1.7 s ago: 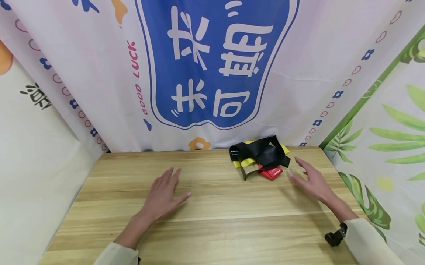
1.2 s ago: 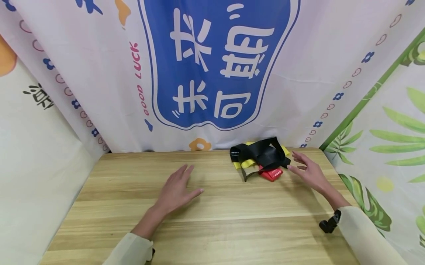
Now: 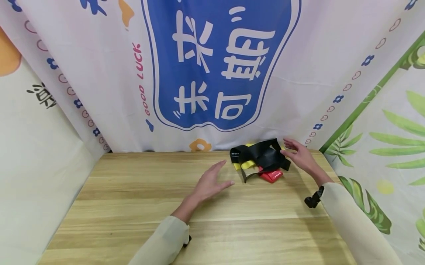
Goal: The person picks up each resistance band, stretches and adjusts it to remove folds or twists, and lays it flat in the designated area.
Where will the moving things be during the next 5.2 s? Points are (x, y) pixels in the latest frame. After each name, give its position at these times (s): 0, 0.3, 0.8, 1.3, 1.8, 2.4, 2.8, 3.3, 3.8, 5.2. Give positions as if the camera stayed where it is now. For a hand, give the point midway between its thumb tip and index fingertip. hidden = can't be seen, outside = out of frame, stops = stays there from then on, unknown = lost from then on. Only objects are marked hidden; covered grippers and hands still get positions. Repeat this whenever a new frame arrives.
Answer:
black resistance band: (268, 159) (268, 159) (268, 159) (268, 159) (266, 159) (266, 160) (266, 160) (266, 160) (265, 160) (257, 159)
left hand: (224, 171) (228, 170) (236, 170) (240, 171) (241, 172) (239, 169) (240, 170) (240, 169) (239, 168) (225, 172)
right hand: (276, 145) (274, 142) (272, 140) (270, 140) (267, 142) (268, 144) (268, 146) (268, 148) (269, 147) (274, 146)

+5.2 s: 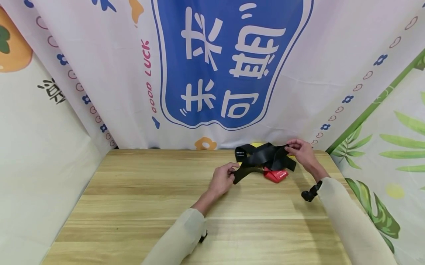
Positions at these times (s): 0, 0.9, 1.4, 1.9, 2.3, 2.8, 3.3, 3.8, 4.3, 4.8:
black resistance band: (262, 158) (262, 160) (259, 162) (257, 166) (254, 169) (247, 176) (241, 182) (232, 186) (220, 187) (210, 185)
left hand: (230, 171) (232, 172) (228, 171) (224, 172) (219, 176) (212, 182) (203, 189) (195, 195) (184, 200) (175, 206)
right hand: (280, 146) (282, 150) (283, 151) (282, 153) (280, 158) (276, 166) (270, 169) (261, 170) (248, 167) (235, 161)

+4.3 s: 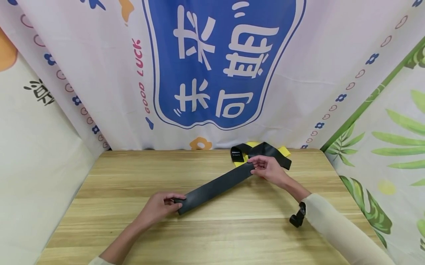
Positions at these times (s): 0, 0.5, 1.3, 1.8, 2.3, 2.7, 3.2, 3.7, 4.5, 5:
black resistance band: (216, 187) (205, 186) (184, 192) (174, 194) (167, 196) (163, 200) (162, 202) (160, 204) (161, 206) (162, 207)
left hand: (179, 201) (170, 208) (153, 219) (148, 227) (145, 235) (142, 240) (143, 243) stops
right hand: (243, 167) (230, 161) (206, 158) (189, 157) (177, 159) (171, 164) (166, 166) (165, 167) (167, 168) (169, 168)

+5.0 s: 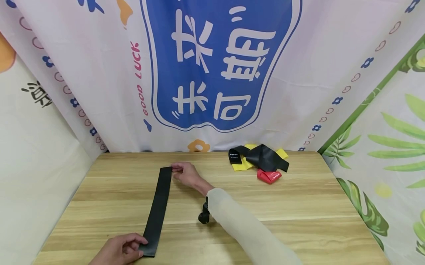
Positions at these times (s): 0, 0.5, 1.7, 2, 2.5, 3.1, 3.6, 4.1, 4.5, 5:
left hand: (140, 248) (140, 243) (163, 214) (167, 206) (177, 196) (191, 187) (201, 180) (210, 175) (213, 171) (223, 167)
right hand: (167, 170) (172, 170) (191, 171) (201, 168) (212, 168) (225, 168) (236, 167) (248, 167) (256, 165) (265, 160)

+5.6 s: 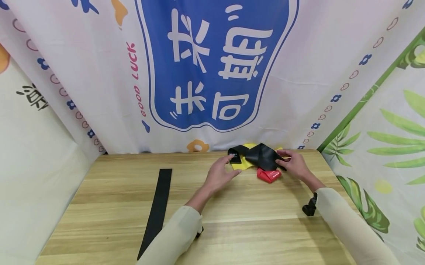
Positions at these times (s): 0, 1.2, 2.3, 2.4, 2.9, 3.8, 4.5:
black resistance band: (262, 155) (262, 155) (263, 158) (263, 159) (262, 160) (260, 163) (261, 164)
left hand: (231, 162) (250, 157) (249, 160) (250, 161) (248, 163) (248, 166) (244, 165)
right hand: (271, 156) (268, 156) (269, 158) (270, 159) (270, 161) (262, 166) (268, 166)

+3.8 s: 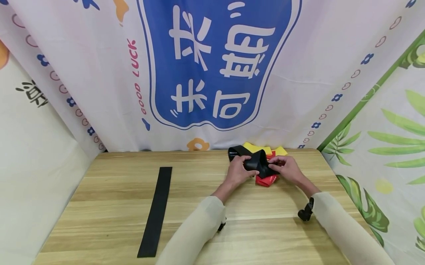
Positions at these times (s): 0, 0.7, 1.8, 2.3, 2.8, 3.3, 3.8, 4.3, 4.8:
black resistance band: (261, 162) (262, 163) (262, 165) (261, 168) (258, 168) (255, 168) (253, 169) (251, 169) (247, 168)
left hand: (248, 164) (244, 163) (236, 165) (231, 169) (229, 172) (226, 174) (222, 175) (218, 173) (215, 171)
right hand: (263, 164) (268, 165) (277, 167) (278, 166) (277, 164) (275, 163) (275, 162) stops

